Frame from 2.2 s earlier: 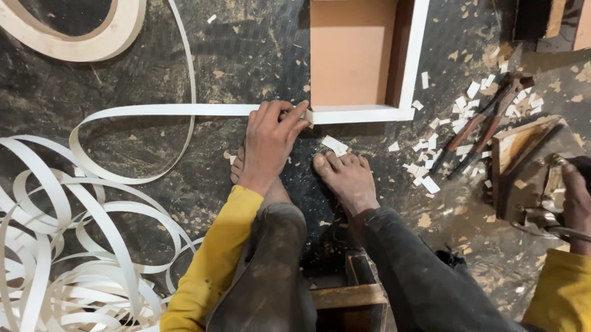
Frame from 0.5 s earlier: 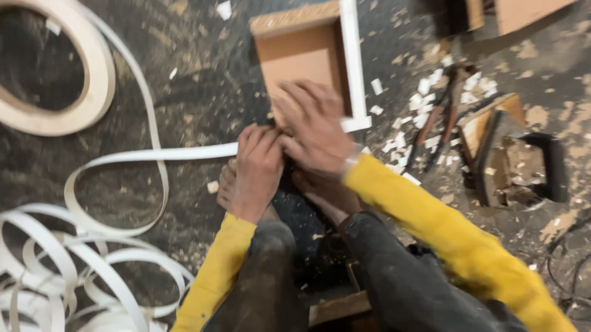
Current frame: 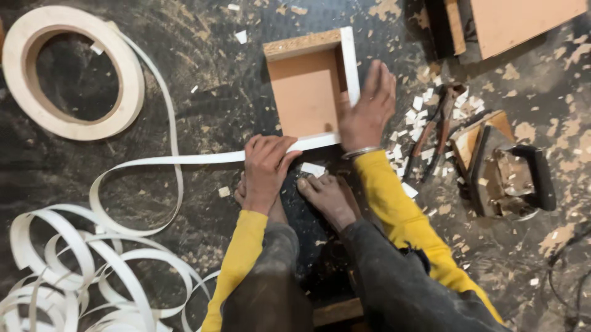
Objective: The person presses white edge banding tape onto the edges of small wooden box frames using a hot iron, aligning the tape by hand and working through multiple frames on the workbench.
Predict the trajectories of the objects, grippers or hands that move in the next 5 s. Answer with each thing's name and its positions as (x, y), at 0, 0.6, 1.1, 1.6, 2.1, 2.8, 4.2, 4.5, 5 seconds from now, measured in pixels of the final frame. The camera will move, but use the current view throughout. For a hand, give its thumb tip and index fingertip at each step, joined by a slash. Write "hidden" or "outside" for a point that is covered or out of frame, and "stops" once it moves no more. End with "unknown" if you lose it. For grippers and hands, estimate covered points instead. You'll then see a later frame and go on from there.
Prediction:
right hand: (346, 89)/(380, 60) (397, 101)/(385, 100) (369, 134)/(371, 135) (369, 137)/(369, 138) (373, 135)/(371, 135) (368, 133)/(374, 132) (378, 131)/(378, 126) (383, 102)/(395, 109) (351, 81)/(380, 51)

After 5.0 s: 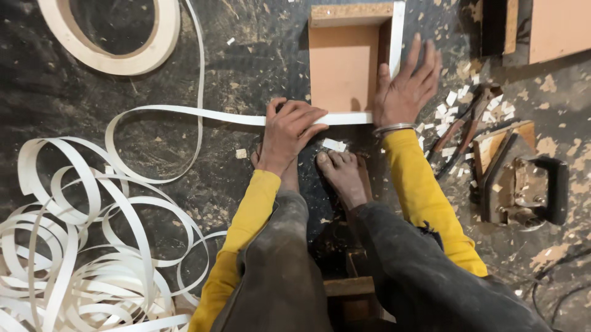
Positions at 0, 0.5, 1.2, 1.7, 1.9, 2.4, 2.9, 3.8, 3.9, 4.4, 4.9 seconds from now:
small wooden box frame: (353, 65) (353, 64) (353, 66) (352, 67) (352, 67) (354, 66) (365, 66) (371, 88) (370, 88) (368, 87) (377, 87)
metal iron with black handle: (523, 184) (523, 184) (523, 184) (523, 184) (523, 184) (523, 184) (523, 184) (481, 169) (464, 141) (438, 86) (439, 187)
white edge banding tape strip: (208, 113) (205, 112) (209, 119) (200, 130) (202, 126) (197, 131) (199, 79) stops
left hand: (325, 127)/(322, 113) (318, 129)/(317, 113) (324, 126)/(316, 122) (307, 124)/(305, 125) (307, 124)/(306, 126) (308, 121)/(308, 124) (326, 65)/outside (328, 101)/(313, 70) (328, 101)/(313, 69) (330, 102)/(314, 67) (337, 100)/(321, 64)
right hand: (386, 66)/(422, 40) (390, 65)/(418, 36) (323, 158)/(322, 131) (321, 156)/(322, 124) (322, 157)/(323, 124) (324, 155)/(325, 123) (345, 150)/(347, 125) (324, 183)/(313, 169) (324, 182)/(313, 169) (326, 181)/(315, 169) (332, 177)/(324, 165)

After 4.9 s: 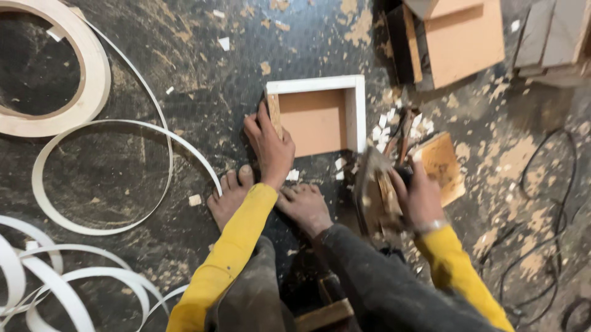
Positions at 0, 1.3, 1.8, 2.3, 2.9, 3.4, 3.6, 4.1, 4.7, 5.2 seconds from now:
small wooden box frame: (317, 117) (295, 125) (284, 126) (288, 125) (324, 95) (276, 94) (275, 94) (272, 93) (269, 92) (275, 90)
metal iron with black handle: (386, 198) (456, 171) stops
white edge banding tape strip: (134, 123) (134, 123) (134, 123) (134, 123) (118, 121) (111, 127) (163, 137) (183, 144) (180, 151) (182, 141)
left hand: (282, 132)/(262, 102) (385, 54)/(361, 74) (366, 55)/(351, 72) unknown
right hand: (289, 206)/(280, 195) (317, 94)/(367, 74) (324, 114)/(359, 98) (314, 149)/(349, 124) (311, 146)/(335, 117) (300, 147)/(287, 133) (307, 150)/(308, 122) (311, 144)/(311, 130) stops

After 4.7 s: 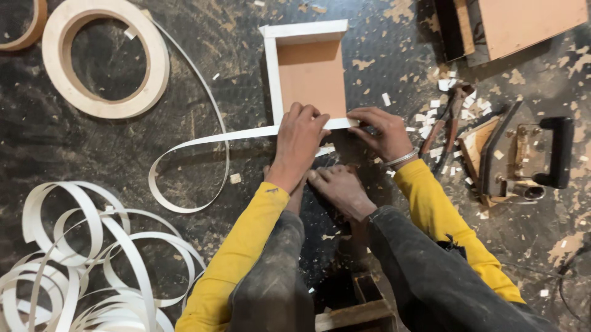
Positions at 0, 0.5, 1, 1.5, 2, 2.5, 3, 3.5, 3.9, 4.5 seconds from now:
small wooden box frame: (307, 78) (315, 73) (323, 74) (324, 72) stops
metal iron with black handle: (524, 155) (524, 155) (524, 155) (524, 155) (513, 161) (402, 155) (388, 142) (359, 135) (346, 129) (315, 115)
white edge banding tape strip: (226, 136) (230, 124) (233, 121) (235, 121) (233, 121) (234, 122) (223, 122) (216, 121) (212, 121) (196, 125)
left hand: (326, 134)/(328, 118) (328, 132)/(329, 115) (331, 132)/(332, 120) (323, 129)/(329, 127) (325, 132)/(333, 125) (326, 131)/(334, 125) (320, 132)/(315, 122) (303, 135)/(300, 120) (294, 129)/(287, 119) (267, 128)/(259, 124)
right hand: (353, 129)/(352, 114) (353, 131)/(354, 117) (359, 135)/(360, 121) (322, 195)/(310, 182) (318, 202)/(308, 196) (403, 148)/(419, 141) (384, 135)/(405, 125) (349, 127)/(373, 118) (329, 122)/(353, 112) (295, 114)/(318, 103)

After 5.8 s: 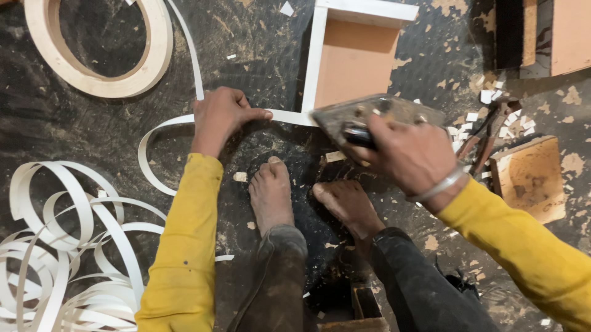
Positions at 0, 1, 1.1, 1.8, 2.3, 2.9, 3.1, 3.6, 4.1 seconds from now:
metal iron with black handle: (374, 129) (520, 195) (547, 204) (553, 208) stops
white edge banding tape strip: (185, 119) (193, 104) (199, 106) (210, 107) (213, 109) (208, 102) stops
left hand: (270, 117)/(245, 118) (298, 125)/(297, 95) (316, 132)/(316, 107) (324, 127)/(319, 121) (324, 123)/(320, 120) (319, 124)/(320, 107) stops
right hand: (358, 145)/(375, 119) (330, 205)/(317, 194) (330, 204)/(318, 193) (369, 136)/(371, 115) (359, 151)/(370, 104) (317, 127)/(337, 75) (361, 90)/(384, 57) (417, 96)/(431, 68) (346, 70)/(366, 48)

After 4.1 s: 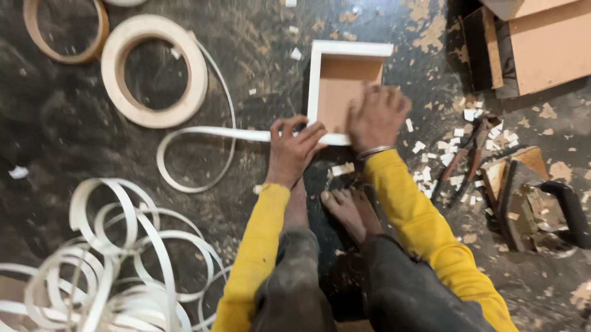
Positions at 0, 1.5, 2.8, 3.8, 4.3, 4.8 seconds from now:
small wooden box frame: (346, 92) (360, 111) (357, 108) (361, 109) (362, 108) (376, 100)
white edge banding tape strip: (229, 132) (241, 122) (238, 126) (238, 142) (226, 139) (229, 137)
left hand: (323, 147)/(324, 132) (351, 112)/(317, 93) (306, 146)/(303, 141) (311, 150)/(310, 149) (295, 143)/(290, 139) (354, 141)/(354, 139)
right hand: (348, 100)/(363, 82) (368, 168)/(370, 154) (337, 159)/(346, 138) (321, 150)/(333, 144) (341, 165)/(343, 142) (359, 186)/(348, 176)

